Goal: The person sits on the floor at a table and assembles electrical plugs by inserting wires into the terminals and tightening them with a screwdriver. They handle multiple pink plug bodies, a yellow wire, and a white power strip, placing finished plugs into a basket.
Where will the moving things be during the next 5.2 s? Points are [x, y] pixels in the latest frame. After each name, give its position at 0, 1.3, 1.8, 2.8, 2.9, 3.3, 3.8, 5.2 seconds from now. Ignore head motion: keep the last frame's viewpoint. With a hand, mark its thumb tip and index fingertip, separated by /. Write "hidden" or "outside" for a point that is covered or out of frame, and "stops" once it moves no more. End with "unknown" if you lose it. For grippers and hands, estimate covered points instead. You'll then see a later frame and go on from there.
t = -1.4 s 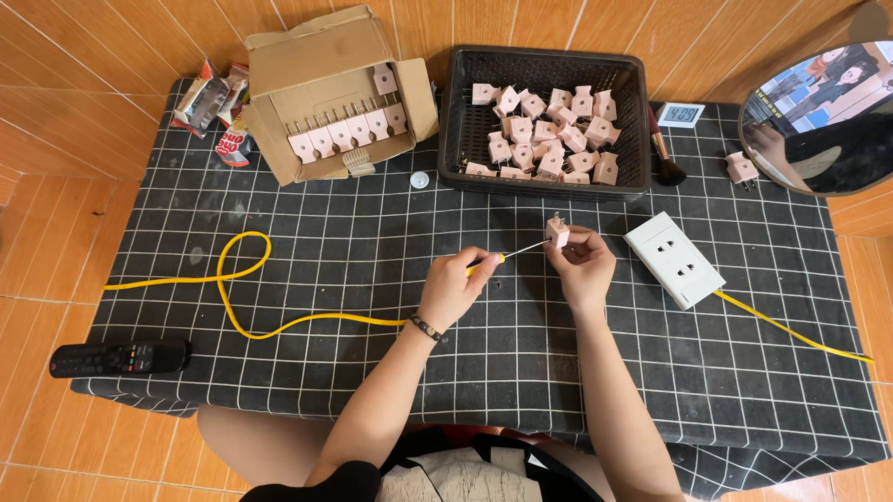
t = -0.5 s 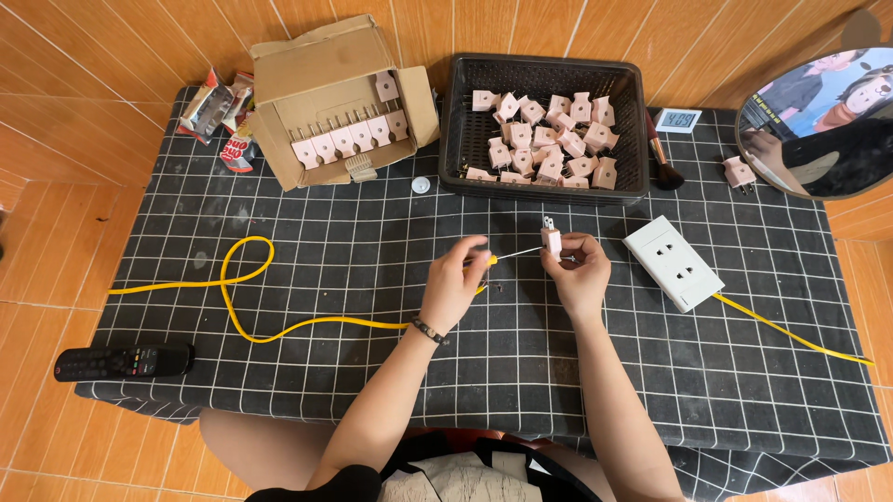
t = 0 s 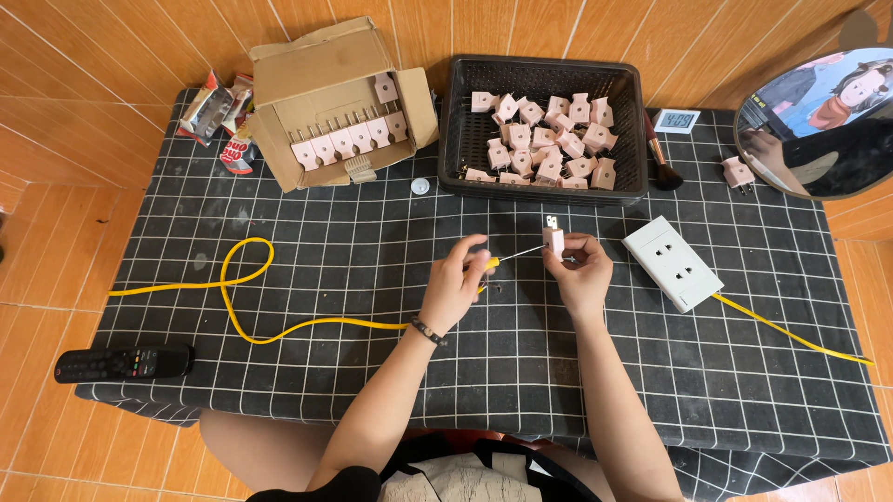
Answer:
yellow-handled screwdriver: [495, 261] [495, 261] [497, 256] [496, 262] [496, 262] [501, 261] [501, 263] [476, 261]
pink plug: [554, 240] [552, 240] [554, 240] [553, 243] [552, 243] [555, 240] [553, 242] [570, 230]
left hand: [485, 254]/[484, 240] [483, 253]/[480, 241] [491, 261]/[495, 243] [483, 255]/[481, 236] [485, 257]/[480, 236] [501, 268]/[499, 254] [497, 271]/[505, 256] [472, 268]/[480, 258]
right hand: [541, 249]/[560, 243] [541, 250]/[559, 244] [543, 249]/[560, 243] [542, 252]/[558, 245] [542, 251]/[559, 245] [546, 251]/[563, 244] [542, 252]/[559, 243] [563, 238]/[573, 229]

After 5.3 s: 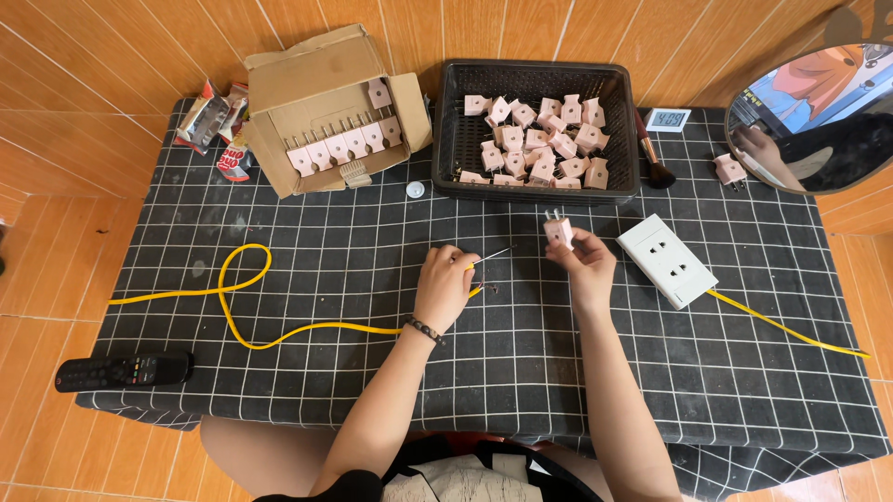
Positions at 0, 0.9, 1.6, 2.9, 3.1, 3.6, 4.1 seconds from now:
pink plug: [558, 233] [508, 266] [507, 272] [354, 131] [360, 114] [363, 100] [361, 101]
left hand: [470, 271]/[477, 259] [498, 275]/[498, 253] [501, 271]/[498, 263] [381, 123]/[356, 122] [378, 106]/[366, 92] [376, 89]/[364, 75] [474, 112]/[483, 111]
right hand: [551, 240]/[561, 230] [502, 282]/[507, 263] [499, 286]/[503, 272] [513, 255]/[514, 252] stops

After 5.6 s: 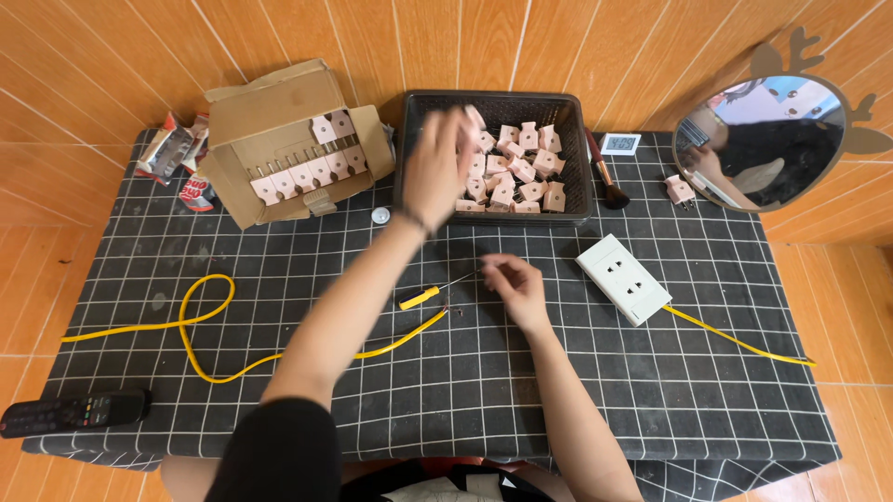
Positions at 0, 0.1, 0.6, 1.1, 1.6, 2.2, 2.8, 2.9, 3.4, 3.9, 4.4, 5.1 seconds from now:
yellow-handled screwdriver: [437, 289] [437, 289] [437, 289] [437, 289] [444, 274] [453, 280] [453, 281] [451, 281] stops
pink plug: [473, 120] [469, 179] [489, 269] [515, 254] [515, 253] [513, 257] [507, 258] [506, 258] [501, 266] [501, 269] [502, 267] [507, 264]
left hand: [469, 133]/[467, 123] [480, 190]/[469, 186] [455, 291]/[460, 271] [436, 283]/[444, 273] [439, 284]/[439, 267] [447, 289]/[450, 277] [448, 291]/[452, 280] [448, 289]/[454, 277] [431, 277]/[440, 270] [428, 272]/[437, 267] [422, 267]/[434, 277] [426, 269]/[440, 273]
right hand: [486, 267]/[482, 256] [496, 265]/[490, 245] [497, 267]/[489, 258] [531, 252]/[512, 237] [526, 258]/[510, 233] [523, 261]/[505, 235] [517, 262]/[503, 241] [514, 262]/[504, 242] [503, 271]/[499, 252] [502, 274]/[501, 252] [502, 275]/[503, 250] [505, 272]/[509, 248]

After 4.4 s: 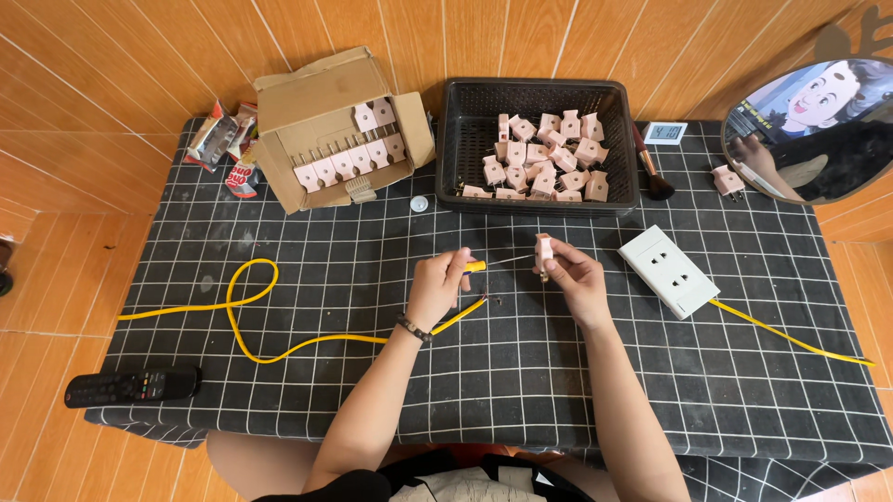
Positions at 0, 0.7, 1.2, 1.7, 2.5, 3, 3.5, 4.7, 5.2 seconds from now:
pink plug: [544, 252] [549, 249] [549, 251] [550, 250] [549, 250] [550, 249] [548, 250] [523, 259] [523, 259]
left hand: [465, 251]/[475, 262] [469, 253]/[481, 257] [482, 271]/[485, 246] [476, 260]/[482, 256] [473, 253]/[484, 261] [486, 272]/[490, 253] [493, 268]/[495, 266] [478, 261]/[478, 255] [477, 260]/[477, 254]
right hand: [544, 260]/[545, 236] [547, 258]/[551, 233] [546, 259]/[551, 235] [546, 258]/[551, 234] [543, 256]/[548, 234] [543, 255]/[550, 232] [532, 256]/[551, 234] [552, 275]/[543, 267] [546, 279]/[539, 270]

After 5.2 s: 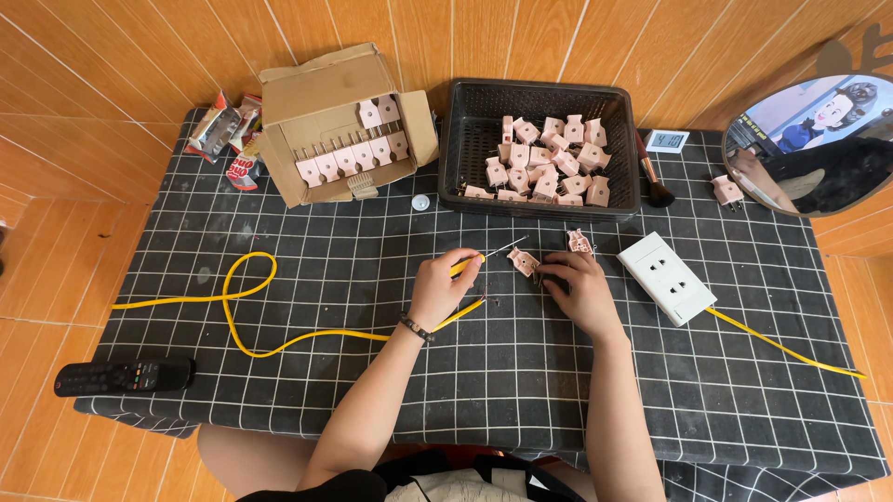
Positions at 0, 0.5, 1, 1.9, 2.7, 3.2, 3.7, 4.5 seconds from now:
left hand: [477, 260]/[477, 255] [476, 260]/[476, 253] [484, 272]/[491, 257] [484, 273]/[494, 267] [479, 257]/[485, 260] [488, 271]/[491, 256] [481, 262]/[485, 260] [470, 253]/[475, 270]
right hand: [546, 283]/[539, 272] [555, 265]/[554, 259] [565, 252]/[561, 248] [559, 254]/[556, 248] [548, 259]/[548, 255] [550, 256]/[549, 253] [550, 256]/[549, 254] [554, 272]/[557, 262]

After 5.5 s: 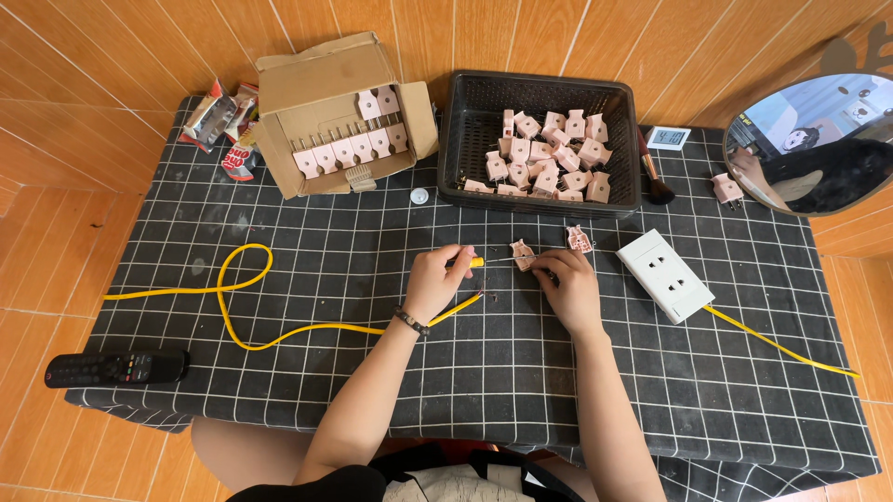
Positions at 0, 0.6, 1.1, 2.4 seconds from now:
metal plug pin: [534, 268] [544, 260] stops
left hand: [472, 249]/[476, 261] [472, 249]/[476, 260] [472, 250]/[476, 262] [484, 265]/[486, 253]
right hand: [536, 271]/[532, 267] [547, 258]/[550, 251] [555, 252]/[558, 250] [559, 252]/[556, 244]

